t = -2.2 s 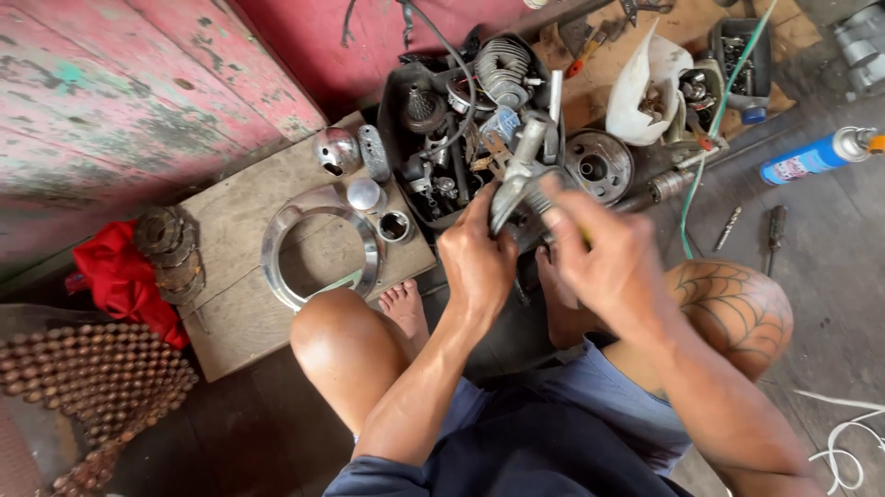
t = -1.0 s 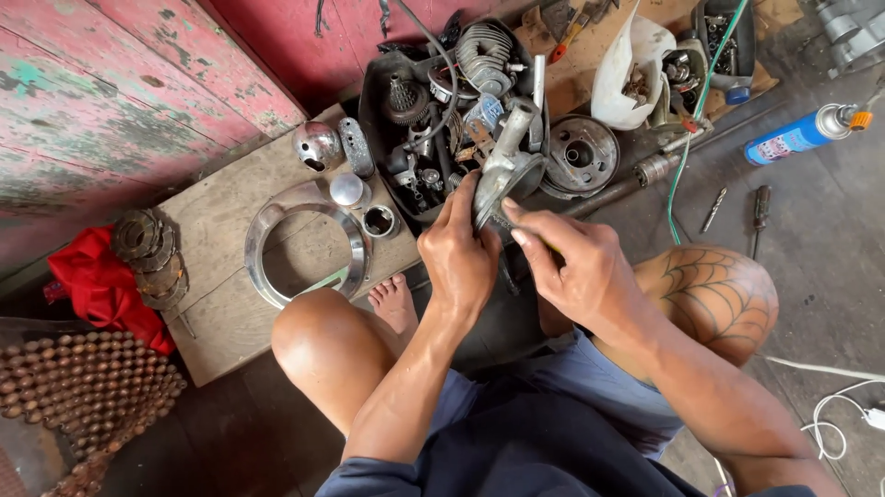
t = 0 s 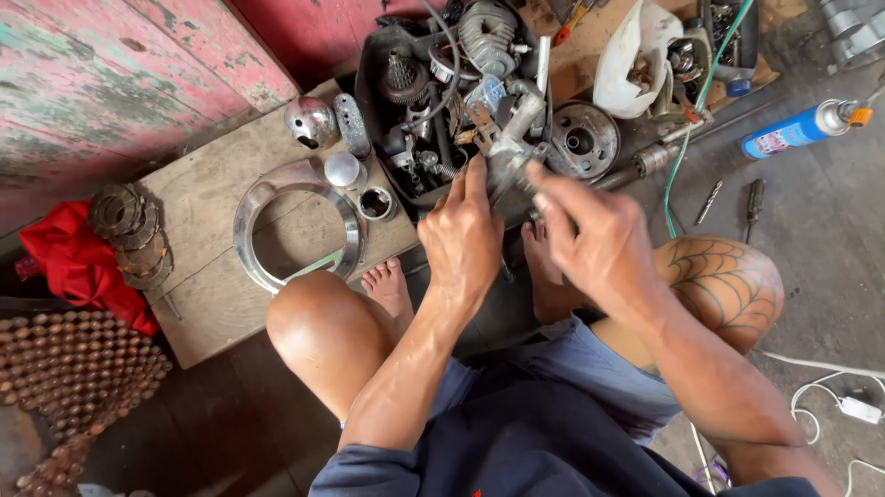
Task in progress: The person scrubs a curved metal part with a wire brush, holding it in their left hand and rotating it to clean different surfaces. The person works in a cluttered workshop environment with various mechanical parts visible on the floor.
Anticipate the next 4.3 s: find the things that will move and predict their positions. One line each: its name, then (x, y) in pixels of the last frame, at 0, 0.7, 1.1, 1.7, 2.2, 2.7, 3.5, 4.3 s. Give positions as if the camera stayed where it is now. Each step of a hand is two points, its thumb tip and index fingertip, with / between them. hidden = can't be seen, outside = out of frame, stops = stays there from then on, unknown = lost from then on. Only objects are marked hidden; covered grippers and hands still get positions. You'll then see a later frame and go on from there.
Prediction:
curved grey metal cover with tube: (509, 152) (510, 156) (514, 150) (520, 150) (543, 179) (544, 191) (542, 150) (500, 179)
yellow-handled wire brush: (556, 207) (552, 220) (553, 219) (591, 199) (672, 154) (624, 171) (651, 126) (599, 204)
left hand: (483, 213)/(479, 158) (482, 219)/(480, 161) (485, 215)/(486, 154) (490, 192)/(493, 151) (492, 202)/(500, 170) (481, 230)/(499, 183) (487, 205)/(502, 140) (450, 216)/(457, 174)
right hand: (546, 201)/(528, 194) (536, 212)/(523, 212) (536, 216)/(527, 215) (568, 184)/(555, 177) (638, 155)/(657, 119) (583, 173)/(603, 154) (588, 149)/(626, 87) (578, 203)/(586, 166)

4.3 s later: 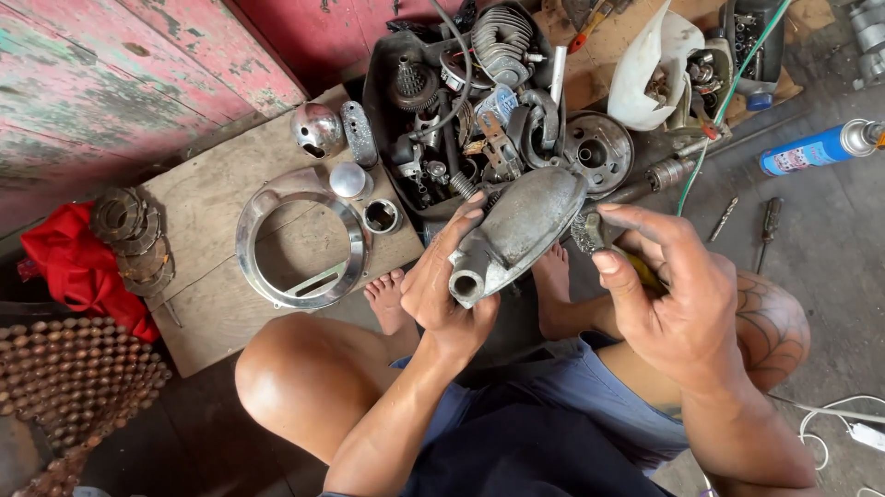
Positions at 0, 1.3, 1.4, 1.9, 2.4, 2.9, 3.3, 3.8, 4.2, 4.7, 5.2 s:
curved grey metal cover with tube: (520, 226) (514, 209) (516, 209) (520, 212) (522, 207) (527, 206) (529, 208) (536, 209) (531, 206) (529, 206) (540, 213)
yellow-handled wire brush: (625, 258) (584, 250) (583, 250) (611, 232) (620, 241) (621, 245) (626, 248) (636, 252) (603, 265) (623, 250) (640, 246)
left hand: (464, 262)/(474, 220) (481, 258)/(471, 201) (479, 260)/(470, 201) (489, 267)/(482, 201) (487, 262)/(479, 196) (490, 262)/(483, 194) (495, 260)/(487, 197) (491, 263)/(492, 196) (494, 259)/(486, 194) (495, 263)/(483, 195) (504, 264)/(497, 197)
right hand: (603, 256)/(612, 216) (562, 235)/(566, 246) (563, 237)/(563, 234) (595, 236)/(597, 184) (603, 233)/(603, 215) (600, 238)/(596, 227) (601, 238)/(597, 239) (615, 244)/(612, 240) (589, 261)/(587, 261) (601, 236)/(598, 232) (622, 235)/(624, 231)

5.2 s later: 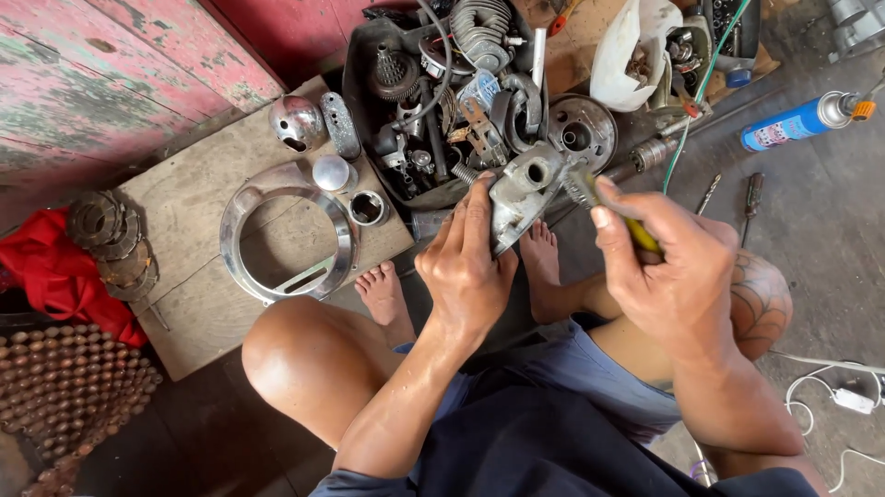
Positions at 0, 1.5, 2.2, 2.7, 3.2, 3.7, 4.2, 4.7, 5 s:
curved grey metal cover with tube: (523, 193) (523, 195) (511, 181) (505, 180) (498, 180) (537, 215) (554, 238) (541, 202) (537, 220)
yellow-handled wire brush: (621, 221) (635, 239) (567, 231) (558, 237) (561, 221) (602, 204) (644, 213) (683, 203) (639, 227)
left hand: (489, 247)/(479, 179) (482, 244)/(475, 180) (488, 246)/(468, 175) (484, 236)/(466, 177) (481, 235)/(464, 178) (497, 258)/(500, 198) (512, 280)/(482, 200) (479, 262)/(496, 188) (474, 274)/(499, 202)
right hand: (603, 211)/(606, 206) (613, 227)/(623, 219) (559, 231)/(560, 241) (543, 234)/(543, 237) (544, 209)/(538, 212) (574, 213)/(586, 188) (613, 207)/(629, 203) (657, 212)/(710, 153) (621, 224)/(632, 228)

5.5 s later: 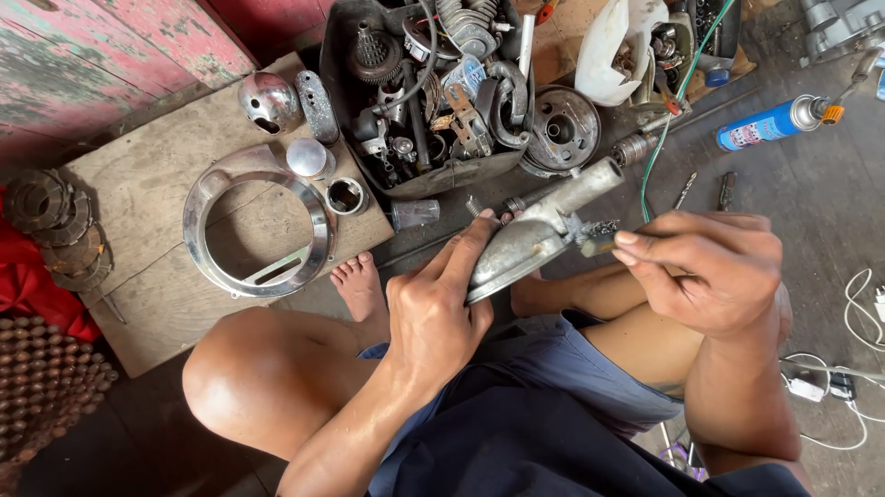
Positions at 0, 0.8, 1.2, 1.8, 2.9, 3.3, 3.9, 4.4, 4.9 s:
curved grey metal cover with tube: (528, 237) (509, 182) (502, 180) (502, 185) (509, 190) (508, 190) (516, 192) (514, 193) (510, 184)
yellow-handled wire brush: (631, 248) (579, 210) (579, 217) (576, 228) (588, 238) (573, 257) (559, 272) (566, 272) (567, 249)
left hand: (458, 298)/(486, 213) (469, 240)/(462, 178) (449, 227)/(456, 180) (454, 237)/(457, 187) (466, 249)/(467, 187) (464, 248)/(466, 187) (463, 254)/(472, 188) (465, 245)/(470, 191) (453, 258)/(466, 184)
right hand: (618, 238)/(634, 250) (563, 204)/(582, 153) (559, 221)/(563, 206) (556, 232)/(567, 225) (568, 237)/(576, 234) (556, 256)/(557, 261) (553, 270)/(544, 273) (557, 268)/(554, 265) (561, 246)/(549, 231)

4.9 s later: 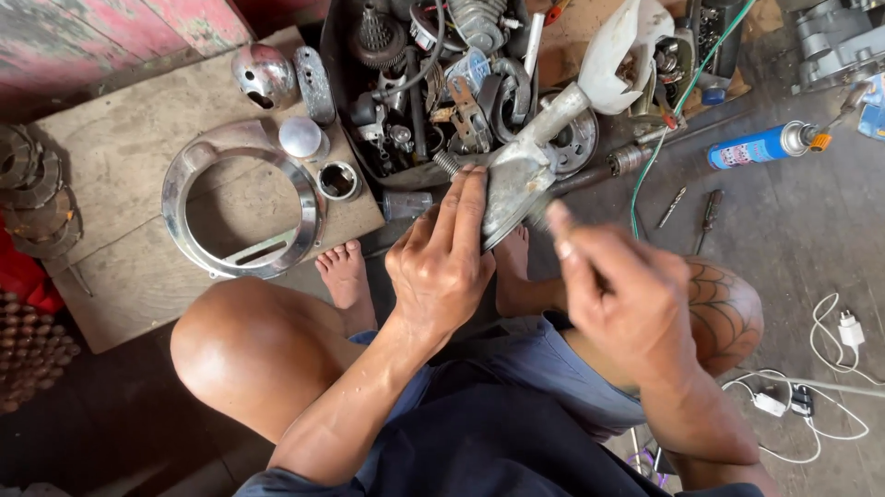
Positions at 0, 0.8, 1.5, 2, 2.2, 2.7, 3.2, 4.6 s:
curved grey metal cover with tube: (520, 174) (523, 178) (530, 187) (538, 200) (543, 202) (536, 201) (545, 201) (535, 203)
yellow-handled wire brush: (574, 246) (548, 274) (613, 221) (618, 227) (621, 230) (608, 248) (630, 230) (616, 240)
left hand: (453, 247)/(475, 170) (464, 246)/(480, 175) (465, 238)/(482, 182) (497, 274)/(490, 188) (491, 260)/(495, 191) (473, 249)/(489, 191) (509, 277)/(494, 190) (477, 238)/(489, 194)
right hand: (568, 242)/(556, 226) (547, 270)/(527, 264) (596, 223)/(601, 200) (597, 230)/(602, 208) (599, 230)/(605, 213) (587, 255)/(592, 248) (611, 230)/(615, 206) (599, 236)/(606, 220)

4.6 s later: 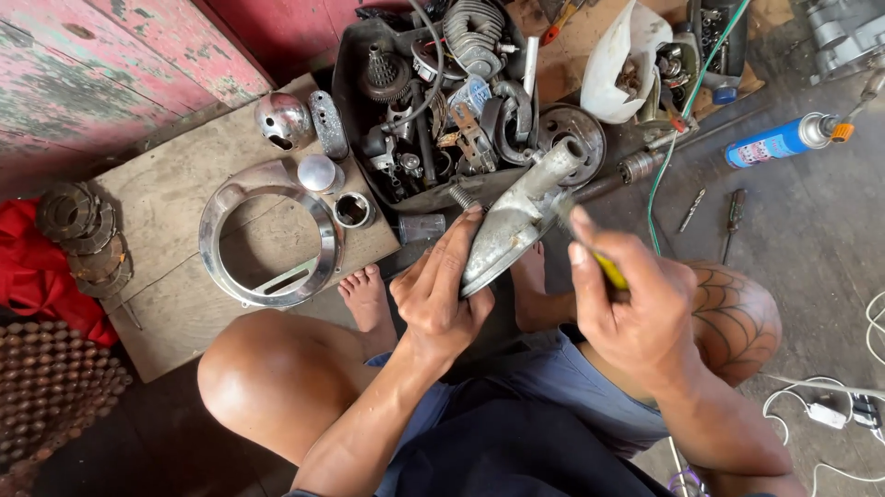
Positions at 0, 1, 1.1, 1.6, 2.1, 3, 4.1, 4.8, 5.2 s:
curved grey metal cover with tube: (513, 224) (519, 229) (515, 224) (517, 222) (512, 228) (519, 245) (516, 259) (499, 223) (485, 230)
yellow-handled wire brush: (595, 253) (613, 238) (583, 283) (603, 241) (605, 231) (621, 218) (627, 265) (585, 236) (550, 271)
left hand: (462, 259)/(469, 218) (490, 288)/(469, 225) (489, 288)/(467, 220) (488, 289)/(467, 224) (470, 271)/(462, 230) (461, 262)/(468, 232) (488, 306)/(487, 269) (490, 253)/(477, 225) (472, 249)/(469, 224)
right hand: (578, 250)/(584, 235) (596, 245)/(615, 229) (569, 290)/(575, 262) (583, 243)/(596, 246) (581, 231)/(587, 206) (575, 206)/(604, 231) (607, 260)/(611, 224) (570, 232)/(559, 213) (533, 275)/(519, 257)

